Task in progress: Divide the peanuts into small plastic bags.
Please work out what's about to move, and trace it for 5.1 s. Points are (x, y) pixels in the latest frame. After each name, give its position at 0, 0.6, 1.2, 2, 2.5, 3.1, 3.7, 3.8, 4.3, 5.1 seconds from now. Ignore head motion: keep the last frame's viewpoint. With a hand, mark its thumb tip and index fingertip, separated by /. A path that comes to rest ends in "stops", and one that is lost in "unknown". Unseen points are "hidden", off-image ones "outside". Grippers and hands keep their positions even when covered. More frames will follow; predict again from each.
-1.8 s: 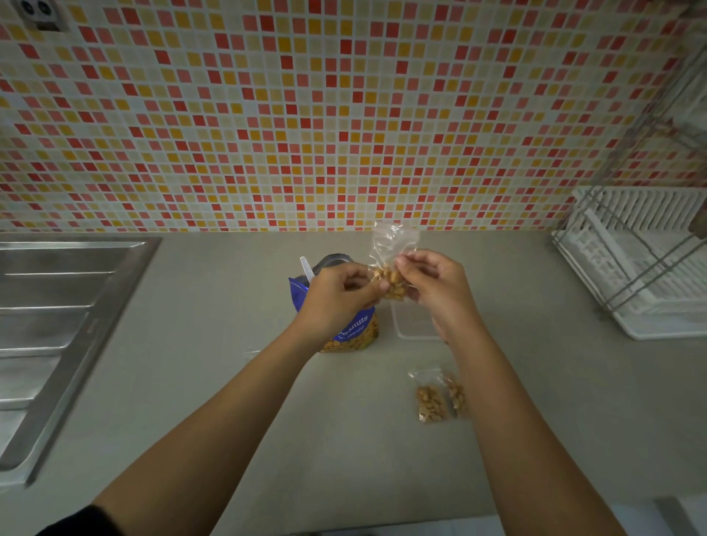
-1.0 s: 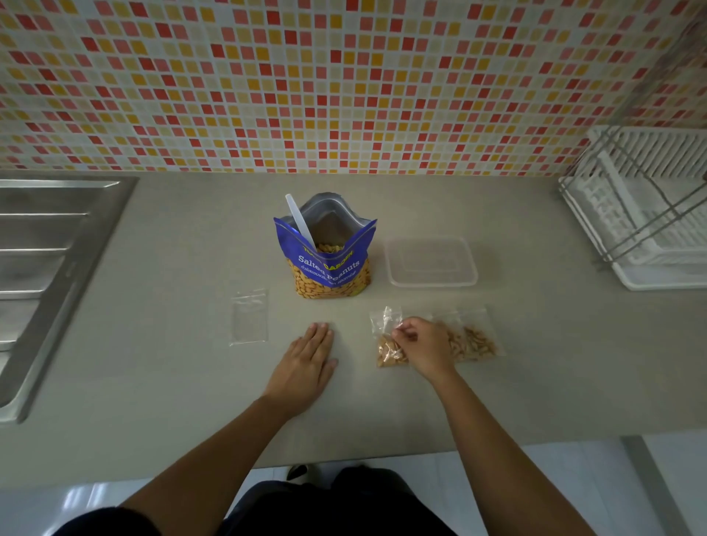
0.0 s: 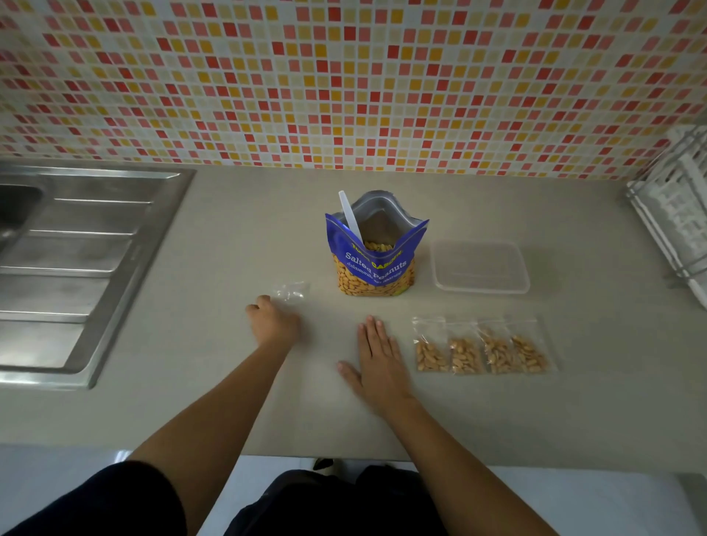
white plastic spoon: (350, 217) (350, 217) (350, 217) (350, 217) (350, 217) (350, 217) (359, 219) (361, 220) (368, 222) (331, 201)
small clear zip bag of peanuts: (289, 297) (323, 311) (352, 327) (372, 319) (360, 319) (389, 307) (416, 256) (413, 255) (417, 253) (405, 223)
left hand: (290, 320)/(272, 308) (331, 313)/(335, 314) (327, 312)/(338, 309) (336, 312)/(343, 307) (353, 308)/(341, 287) (343, 197)/(329, 189) (357, 198)/(350, 205) (357, 212)/(357, 224) (343, 191)/(344, 200) (293, 172)/(300, 181)
right hand: (340, 361)/(361, 348) (359, 329)/(365, 319) (372, 326)/(387, 305) (406, 306)/(424, 296) (344, 337)/(366, 285) (369, 310)/(386, 277) (395, 255)/(410, 225) (392, 257)/(407, 228) (394, 258)/(409, 230) (380, 234)/(408, 203)

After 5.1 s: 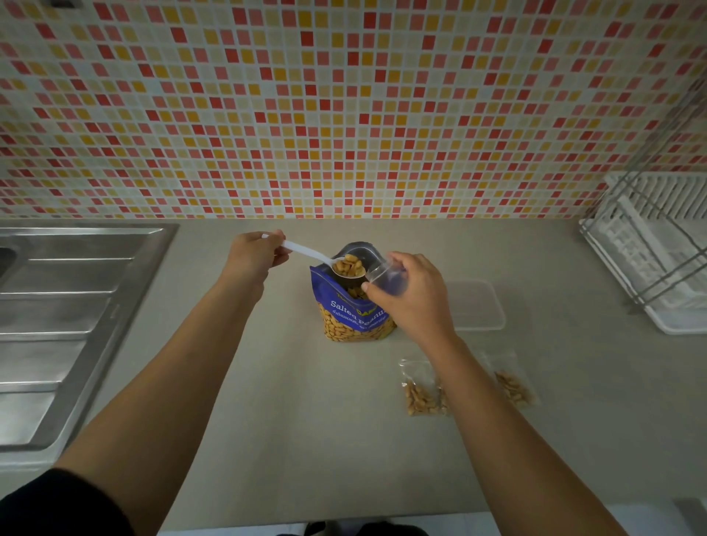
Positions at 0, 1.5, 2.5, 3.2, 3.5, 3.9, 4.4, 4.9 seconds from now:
white plastic spoon: (315, 254) (345, 274) (324, 259) (364, 224) (339, 216) (327, 271) stops
small clear zip bag of peanuts: (387, 280) (409, 287) (401, 283) (390, 281) (412, 285) (419, 280) (405, 244) (422, 288)
left hand: (279, 230)/(285, 236) (332, 236)/(328, 240) (287, 235)/(296, 243) (346, 178)/(347, 192) (310, 175)/(317, 188) (337, 255)/(326, 239) (391, 271)/(385, 252) (425, 307)/(427, 304)
right hand: (363, 284)/(387, 253) (393, 283)/(409, 261) (379, 282)/(401, 253) (364, 275)/(390, 244) (393, 267)/(414, 247) (409, 256)/(427, 242) (400, 212)/(416, 207) (432, 270)/(429, 267)

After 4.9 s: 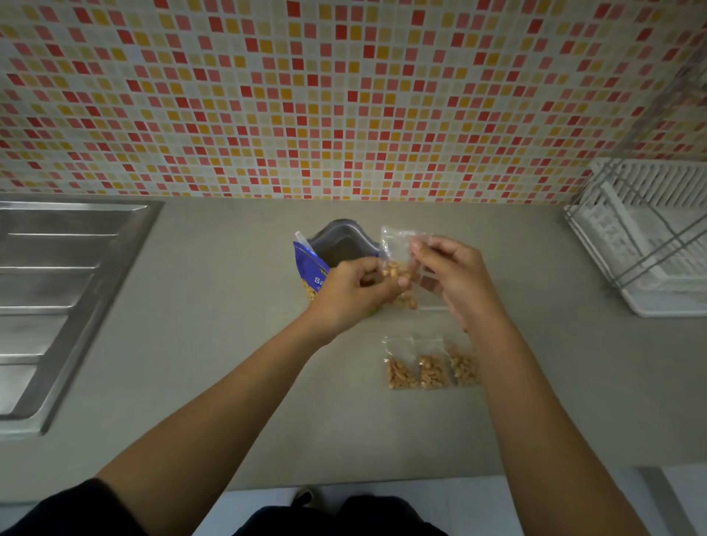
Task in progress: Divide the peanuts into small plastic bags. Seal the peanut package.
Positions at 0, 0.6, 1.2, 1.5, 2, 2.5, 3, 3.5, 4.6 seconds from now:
blue salted peanut pouch: (329, 256) (329, 256) (329, 256) (348, 273) (347, 277) (348, 272) (348, 272) (348, 272) (341, 278)
white plastic spoon: (303, 241) (303, 241) (303, 241) (310, 244) (301, 247) (243, 310) (235, 333) stops
small clear zip bag of peanuts: (401, 262) (370, 364) stops
left hand: (404, 281)/(407, 279) (360, 370)/(355, 365) (289, 230)/(281, 230) (309, 225)/(304, 228) (260, 269)/(264, 266) (236, 353)/(241, 353) (231, 367)/(234, 372) (232, 368)/(226, 366) (324, 268)/(337, 230)
right hand: (412, 245)/(409, 243) (379, 341)/(378, 342) (399, 242)/(400, 230) (374, 239)/(373, 236) (373, 240)/(371, 241) (289, 309)/(283, 287) (264, 364)/(278, 346) (263, 360)/(279, 331) (355, 289)/(359, 244)

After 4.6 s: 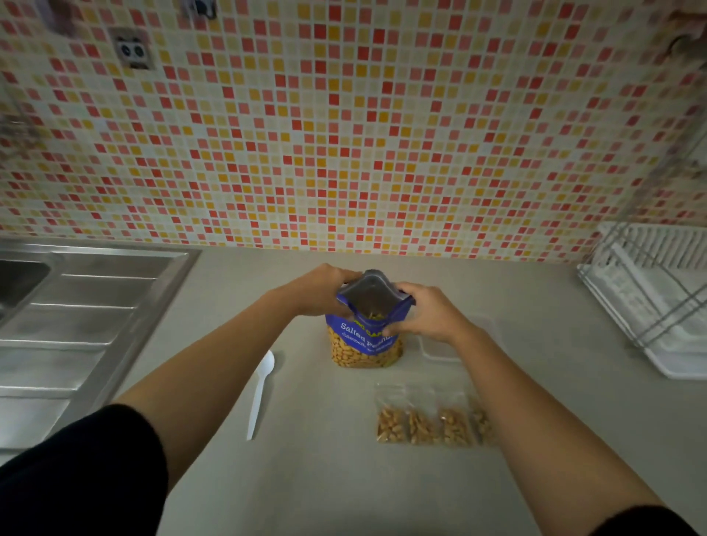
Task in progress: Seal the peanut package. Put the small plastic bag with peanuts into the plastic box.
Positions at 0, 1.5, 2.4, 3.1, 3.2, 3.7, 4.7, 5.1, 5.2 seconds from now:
blue salted peanut pouch: (366, 325) (365, 324) (362, 318) (362, 242) (360, 239) stops
small clear zip bag of peanuts: (390, 414) (390, 414) (390, 414) (390, 414) (390, 414) (390, 414) (392, 414) (388, 403) (384, 398)
left hand: (352, 314)/(364, 280) (359, 288)/(353, 284) (335, 317)/(327, 306) (341, 235)/(335, 232) (340, 232)/(334, 230) (332, 246)/(317, 247) (377, 401)/(375, 392) (378, 388)/(375, 383) (378, 387)/(377, 381)
right hand: (381, 335)/(384, 293) (405, 299)/(404, 299) (395, 315)/(395, 309) (388, 235)/(389, 235) (386, 232)/(387, 232) (389, 250)/(395, 249) (403, 392)/(401, 385) (395, 380)/(395, 381) (396, 379)/(395, 377)

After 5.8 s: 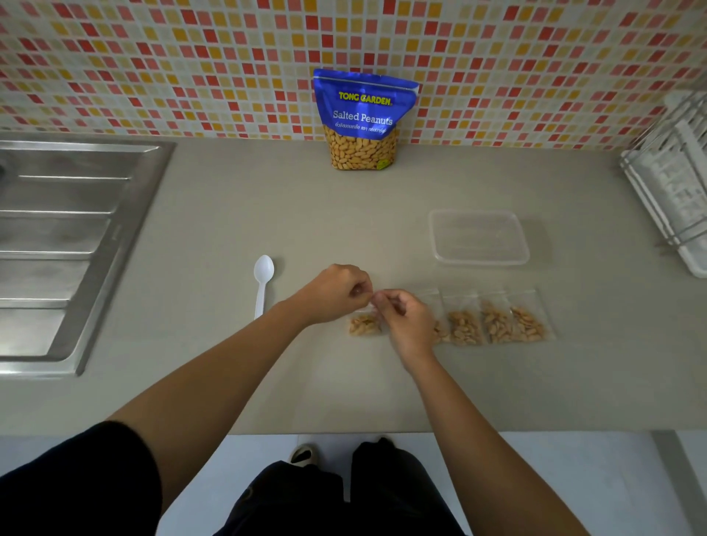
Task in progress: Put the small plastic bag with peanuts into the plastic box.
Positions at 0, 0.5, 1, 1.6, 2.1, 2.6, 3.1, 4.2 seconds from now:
small clear zip bag of peanuts: (435, 320) (435, 320) (435, 320) (435, 320) (427, 321) (419, 314) (386, 321) (383, 322)
small clear zip bag of peanuts: (366, 316) (376, 303) (329, 305) (317, 315) stops
left hand: (367, 293)/(365, 297) (354, 280)/(353, 285) (321, 308)/(320, 302) (324, 280)/(314, 275) (421, 303)/(411, 289) (414, 297)/(409, 282) (389, 294)/(385, 295) (368, 286)/(363, 289)
right hand: (378, 295)/(375, 296) (392, 285)/(388, 286) (351, 280)/(347, 283) (355, 276)/(360, 273) (440, 316)/(447, 300) (425, 304)/(428, 290) (398, 298)/(398, 295) (401, 295)/(397, 298)

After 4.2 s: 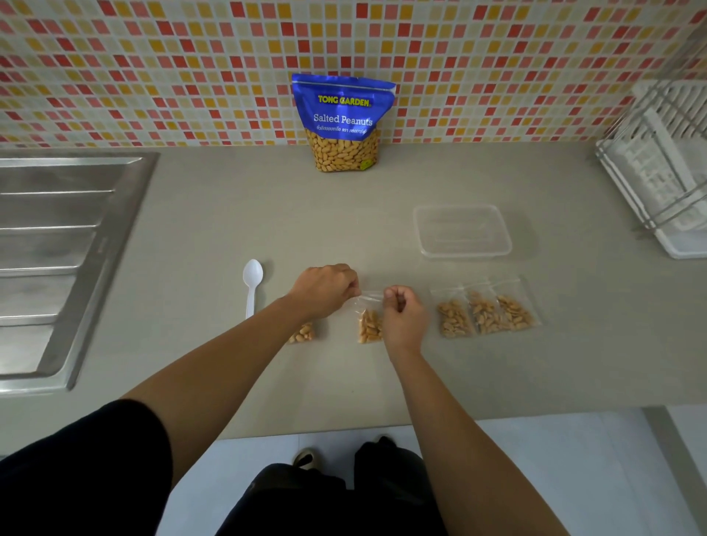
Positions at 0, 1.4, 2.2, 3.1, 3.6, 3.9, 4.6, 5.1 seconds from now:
small clear zip bag of peanuts: (371, 317) (336, 312) stops
small clear zip bag of peanuts: (452, 312) (445, 312) (417, 304) (375, 311) (380, 312) (379, 307) (368, 305) (368, 305)
left hand: (357, 284)/(352, 287) (410, 293)/(404, 295) (410, 284)/(409, 281) (380, 286)/(378, 288) (369, 281)/(366, 285) (354, 278)/(358, 267) (362, 276)/(358, 255) (463, 293)/(455, 284)
right hand: (389, 291)/(386, 294) (459, 304)/(463, 297) (430, 299)/(437, 289) (386, 288)/(387, 290) (396, 288)/(393, 288) (393, 285)/(393, 286) (399, 284)/(402, 275) (487, 308)/(497, 300)

